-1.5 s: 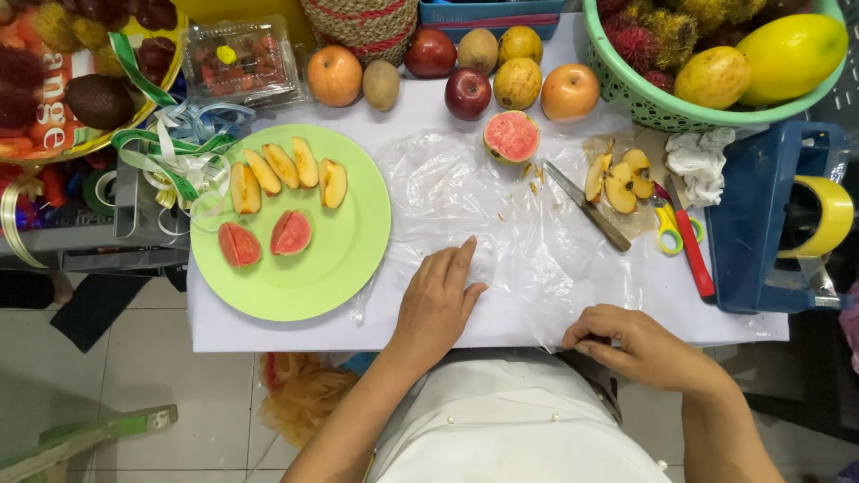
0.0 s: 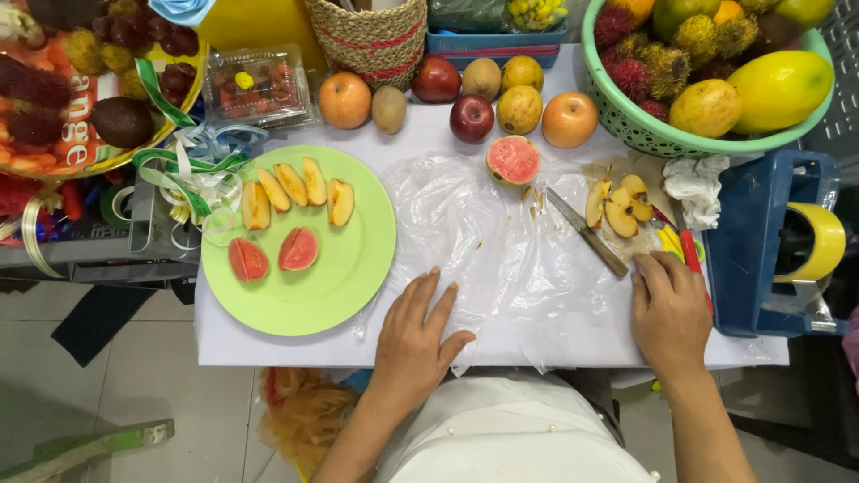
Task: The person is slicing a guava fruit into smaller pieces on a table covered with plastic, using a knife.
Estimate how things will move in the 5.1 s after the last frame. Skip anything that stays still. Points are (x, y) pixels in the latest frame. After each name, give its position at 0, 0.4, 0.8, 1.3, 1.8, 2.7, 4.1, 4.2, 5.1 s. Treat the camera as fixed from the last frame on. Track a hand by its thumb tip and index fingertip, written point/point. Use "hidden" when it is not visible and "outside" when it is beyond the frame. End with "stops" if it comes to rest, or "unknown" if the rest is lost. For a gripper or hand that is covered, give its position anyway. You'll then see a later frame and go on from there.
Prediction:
small kitchen knife with brown handle: (587, 232) (587, 232) (587, 232) (587, 232) (587, 232) (594, 234) (610, 237) (586, 237) (587, 239)
pink guava half: (513, 160) (513, 160) (513, 160) (513, 160) (513, 160) (516, 158) (493, 207) (481, 222) (466, 232)
left hand: (474, 334)/(453, 288) (447, 332)/(413, 282) (439, 336)/(399, 296) (427, 347)/(392, 307) (267, 337)/(238, 333) (517, 202)/(502, 122) (494, 237)/(477, 191) (481, 251)/(463, 204) (477, 258)/(445, 214)
right hand: (639, 275)/(639, 256) (650, 279)/(645, 253) (654, 279)/(647, 254) (661, 282)/(655, 262) (644, 276)/(639, 268) (617, 267)/(616, 249) (617, 269)/(611, 252) (593, 268)/(587, 248) (596, 279)/(591, 256)

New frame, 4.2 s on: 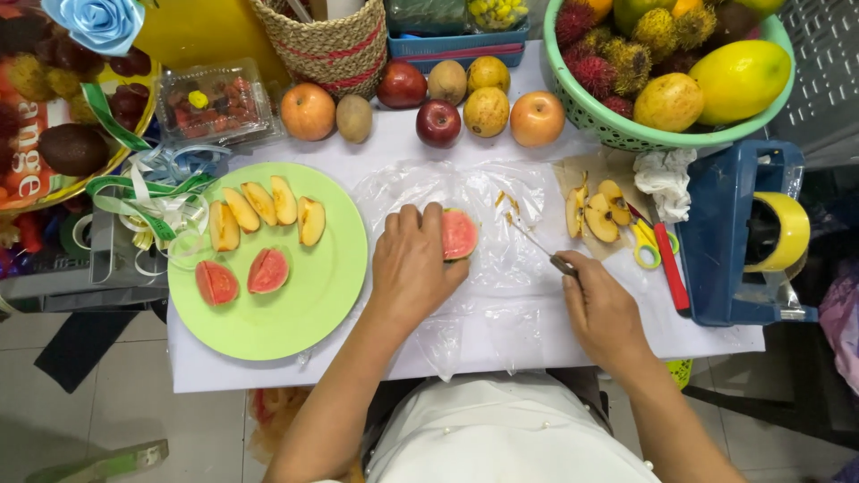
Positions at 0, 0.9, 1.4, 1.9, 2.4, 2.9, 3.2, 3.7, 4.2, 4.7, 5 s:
small kitchen knife with brown handle: (549, 254) (546, 251) (548, 253) (550, 254) (642, 266) (839, 310) (814, 271) (530, 275) (516, 273) stops
pink guava half: (454, 233) (439, 244) (476, 254) (479, 252) (478, 255) (474, 255) (475, 253) (477, 253) (478, 244) stops
left hand: (456, 262)/(436, 215) (452, 269)/(418, 226) (491, 277)/(456, 234) (496, 285)/(457, 229) (489, 293)/(450, 231) (479, 286)/(440, 231) (485, 284)/(453, 225) (481, 281)/(456, 221) (488, 269)/(452, 218) stops
right hand: (568, 274)/(563, 253) (574, 283)/(568, 260) (575, 287)/(570, 261) (572, 285)/(571, 262) (647, 283)/(645, 249) outside (786, 276)/(797, 261) (543, 293)/(538, 275) (527, 292)/(526, 276) (521, 295)/(523, 278) (520, 292)/(526, 278)

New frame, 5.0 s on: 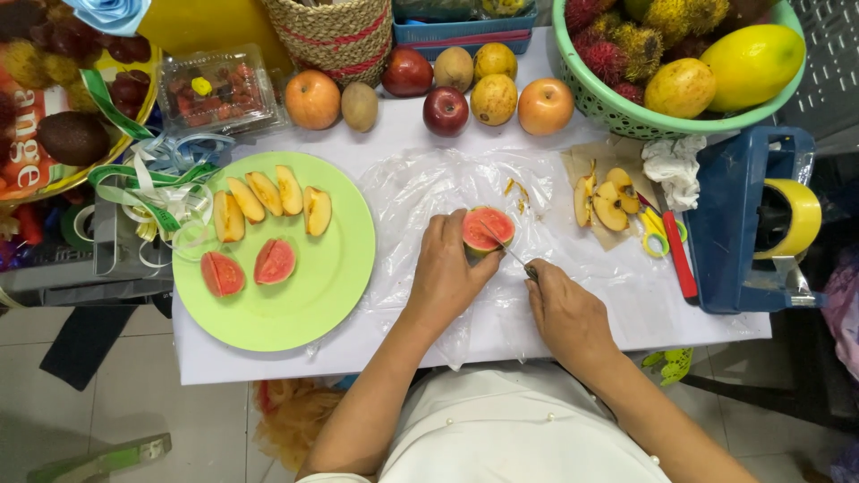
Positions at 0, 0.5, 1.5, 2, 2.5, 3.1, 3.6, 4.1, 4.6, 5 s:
small kitchen knife with brown handle: (518, 260) (514, 258) (510, 262) (509, 262) (509, 256) (503, 250) stops
right hand: (528, 282)/(534, 268) (528, 281)/(528, 277) (523, 286)/(526, 282) (523, 285)/(527, 283) (521, 282)/(528, 281) (517, 276)/(524, 277) (516, 274)/(525, 280) (513, 273)/(525, 282) stops

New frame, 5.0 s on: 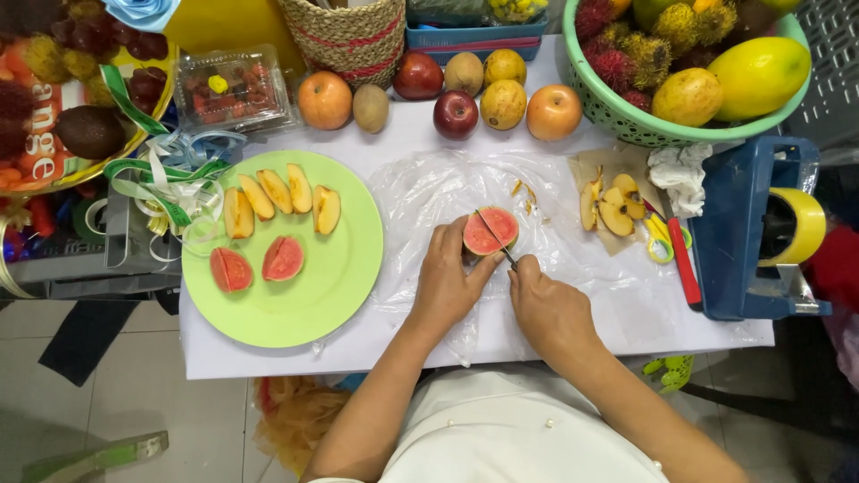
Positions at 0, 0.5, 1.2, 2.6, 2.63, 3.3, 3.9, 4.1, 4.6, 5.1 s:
small kitchen knife with brown handle: (506, 251) (504, 251) (496, 245) (490, 234) (489, 234) (498, 245) (504, 254) (505, 255) (509, 262) (520, 267)
pink guava half: (490, 231) (489, 232) (485, 224) (480, 221) (480, 219) (478, 233) (479, 240) (477, 241) (477, 244) (471, 247)
left hand: (501, 258)/(469, 220) (501, 261)/(470, 220) (495, 244)/(465, 220) (486, 233)/(456, 222) (487, 234)/(456, 221) (496, 255)/(464, 218) (492, 267)/(465, 227) (492, 261)/(459, 227) (490, 265)/(464, 221) (492, 265)/(452, 212)
right hand: (517, 272)/(529, 285) (509, 272)/(525, 284) (507, 262)/(518, 276) (498, 257)/(511, 266) (498, 257)/(511, 265) (505, 258)/(522, 268) (516, 273)/(529, 282) (516, 277)/(529, 286) (524, 285)/(536, 296) (530, 286)/(546, 300)

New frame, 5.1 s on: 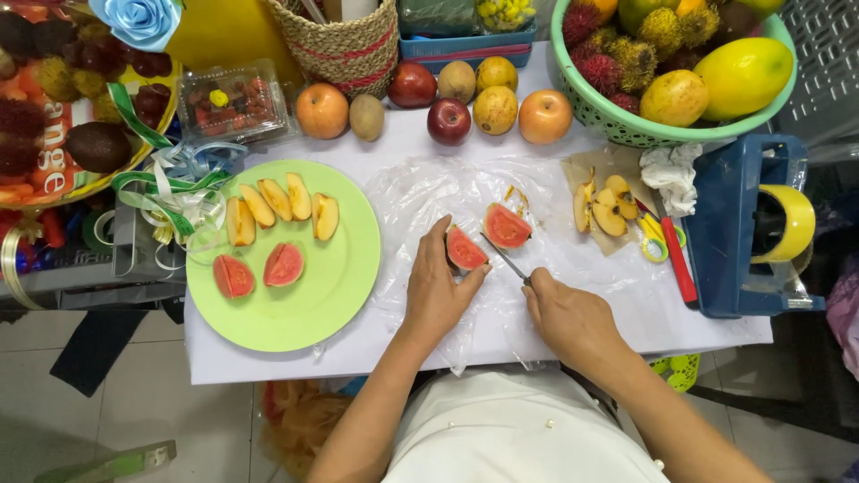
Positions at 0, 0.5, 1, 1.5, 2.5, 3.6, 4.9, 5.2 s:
small kitchen knife with brown handle: (515, 268) (557, 260) (529, 271) (484, 265) (480, 253) (563, 244) (503, 237) (519, 243)
left hand: (487, 266)/(447, 216) (482, 276)/(449, 224) (483, 272)/(443, 229) (474, 268)/(436, 225) (476, 265)/(437, 228) (477, 267)/(449, 221) (477, 279)/(441, 232) (476, 282)/(444, 232)
right hand: (525, 287)/(541, 300) (568, 282)/(567, 277) (539, 284)/(532, 272) (496, 278)/(486, 243) (487, 265)/(479, 241) (576, 256)/(560, 247) (522, 267)/(508, 251) (528, 275)/(526, 257)

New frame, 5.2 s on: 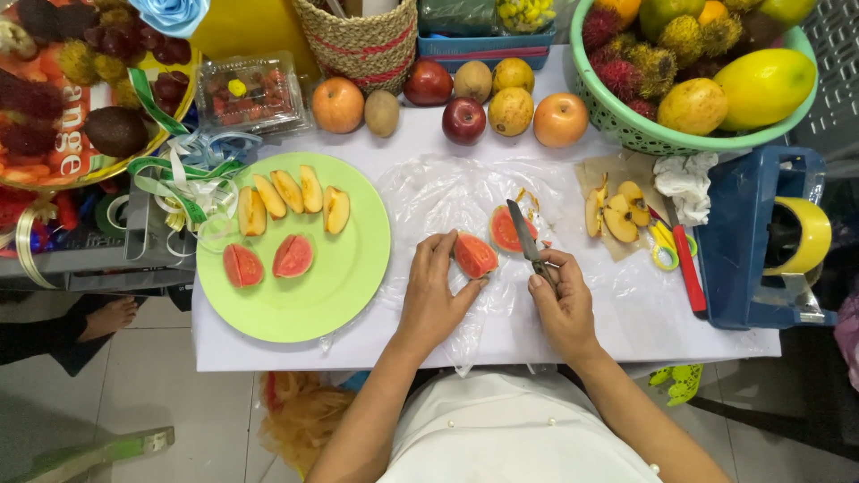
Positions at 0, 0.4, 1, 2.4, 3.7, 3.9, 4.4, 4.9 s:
small kitchen knife with brown handle: (529, 246) (513, 256) (506, 272) (501, 274) (558, 242) (531, 252) (501, 268) (501, 272)
right hand: (537, 278)/(536, 260) (525, 283)/(521, 264) (518, 295)/(519, 282) (514, 295)/(518, 289) (565, 277)/(550, 269) (543, 283)/(532, 280) (517, 293)/(519, 287) (518, 294)/(521, 288)

